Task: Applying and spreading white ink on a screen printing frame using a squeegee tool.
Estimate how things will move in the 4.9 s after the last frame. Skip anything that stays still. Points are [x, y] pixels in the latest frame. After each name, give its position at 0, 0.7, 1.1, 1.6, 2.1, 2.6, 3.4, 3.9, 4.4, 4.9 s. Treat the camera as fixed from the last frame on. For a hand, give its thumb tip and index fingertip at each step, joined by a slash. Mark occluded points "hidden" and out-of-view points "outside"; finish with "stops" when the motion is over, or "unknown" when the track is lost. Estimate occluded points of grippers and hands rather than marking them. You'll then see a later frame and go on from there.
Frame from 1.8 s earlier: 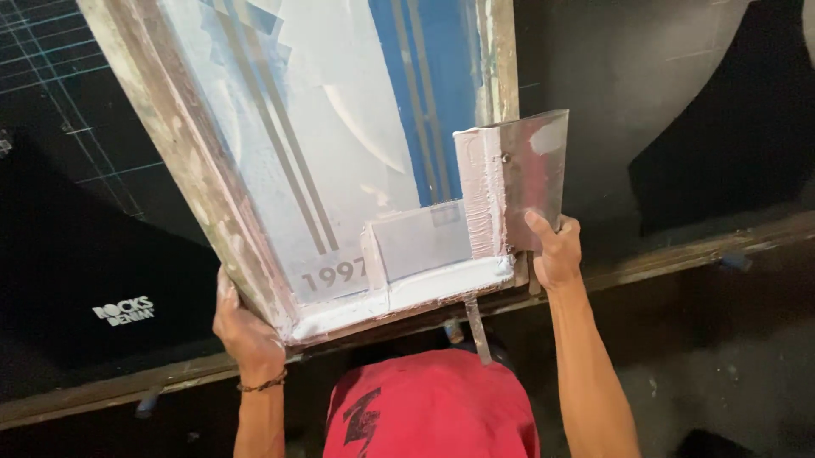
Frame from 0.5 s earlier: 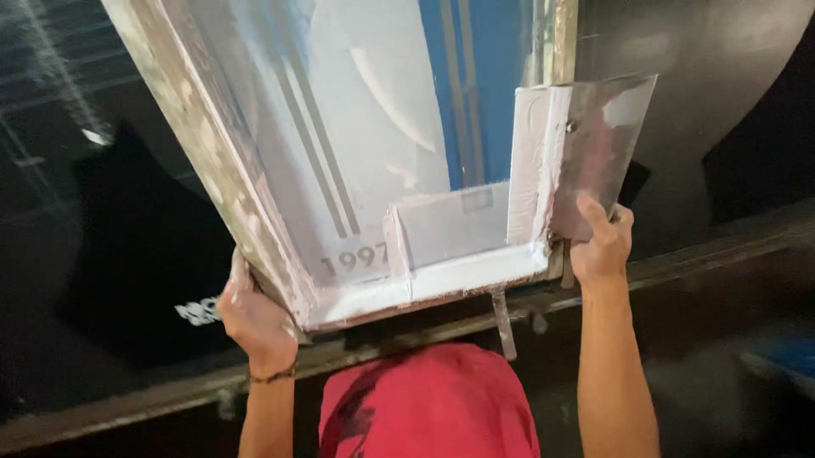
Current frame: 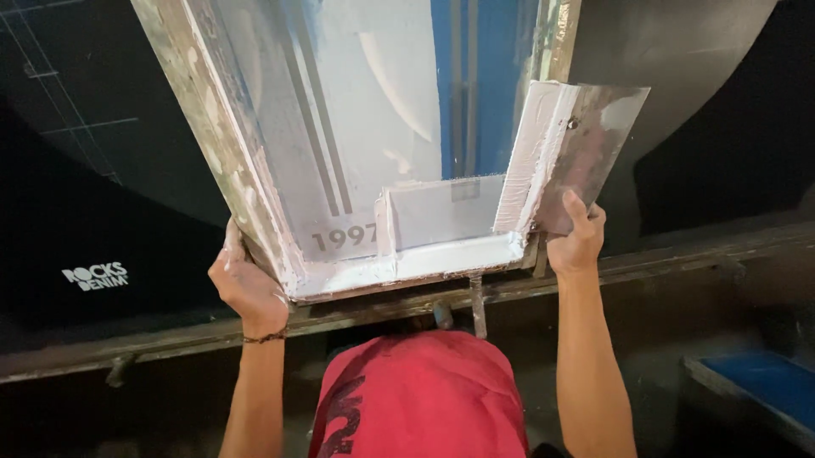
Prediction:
wooden screen printing frame: [376, 108] [397, 114] [396, 113] [400, 113] [401, 110] [392, 107] stops
metal squeegee with red blade: [567, 159] [571, 166] [565, 163] [558, 167] [562, 168] [482, 215] [436, 244] [442, 245] [462, 218] [461, 262]
left hand: [220, 245]/[238, 201] [222, 247]/[232, 209] [247, 249]/[235, 213] [250, 243]/[239, 212] [251, 237]/[243, 207] [306, 239]/[267, 211] [388, 253]/[380, 236] [396, 258]/[390, 243] [417, 231]/[413, 213] [416, 286]/[417, 278]
right hand: [567, 189]/[564, 224] [571, 197]/[569, 228] [574, 204]/[565, 201] [572, 207]/[562, 201] [573, 208]/[563, 204] [498, 243]/[518, 227] [470, 250]/[490, 233] [480, 249]/[492, 232] [500, 210]/[521, 201] [524, 265]/[501, 253]

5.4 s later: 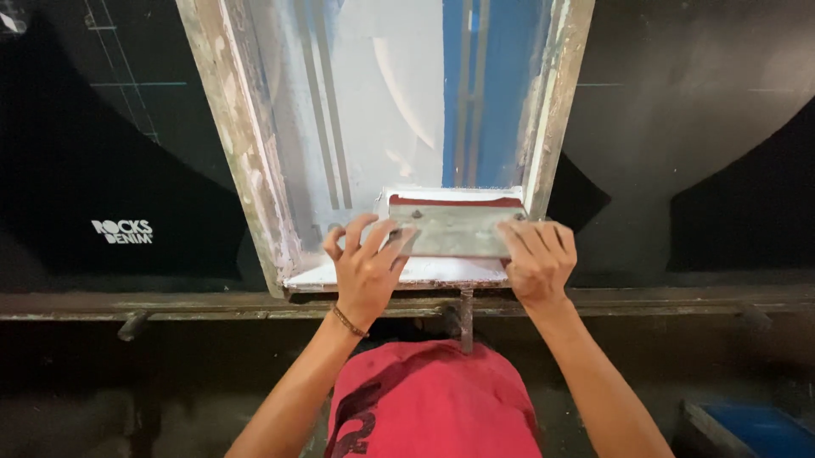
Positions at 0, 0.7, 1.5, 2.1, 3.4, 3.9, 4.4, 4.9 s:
wooden screen printing frame: [395, 109] [395, 109] [395, 109] [395, 109] [375, 77] [369, 76] [375, 89] [369, 111]
metal squeegee with red blade: [456, 226] [451, 245] [453, 284] [451, 296] [545, 198] [537, 193] [534, 182] [556, 177]
left hand: [413, 240]/[411, 233] [408, 257]/[407, 251] [409, 296]/[406, 294] [401, 312]/[408, 296] [255, 213]/[231, 192] [237, 223]/[233, 193] [240, 222]/[245, 194] [235, 227]/[250, 186]
right hand: [522, 232]/[499, 224] [511, 246]/[499, 240] [508, 293]/[488, 278] [501, 307]/[491, 291] [538, 225]/[538, 237] [545, 230]/[542, 221] [555, 225]/[569, 221] [565, 221]/[566, 213]

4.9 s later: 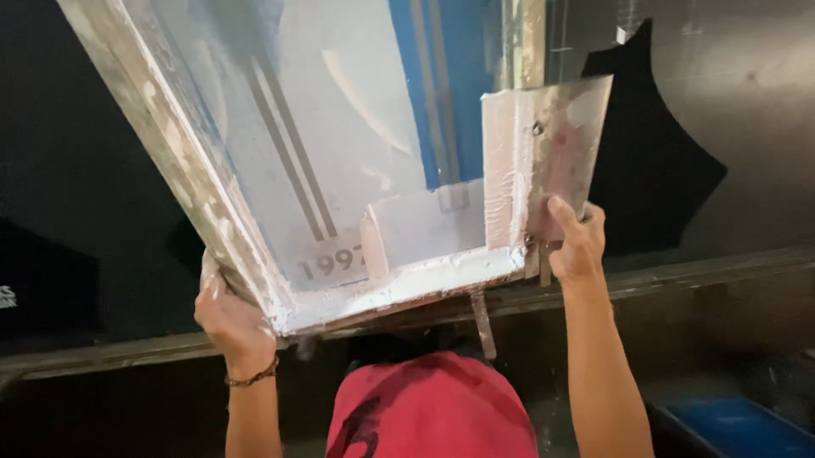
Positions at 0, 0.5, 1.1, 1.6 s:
left hand: [215, 281]/[225, 233] [202, 281]/[219, 233] [196, 280]/[213, 236] [196, 288]/[220, 238]
right hand: [560, 206]/[558, 198] [546, 189]/[552, 222] [545, 197]/[543, 217] [557, 207]/[546, 197]

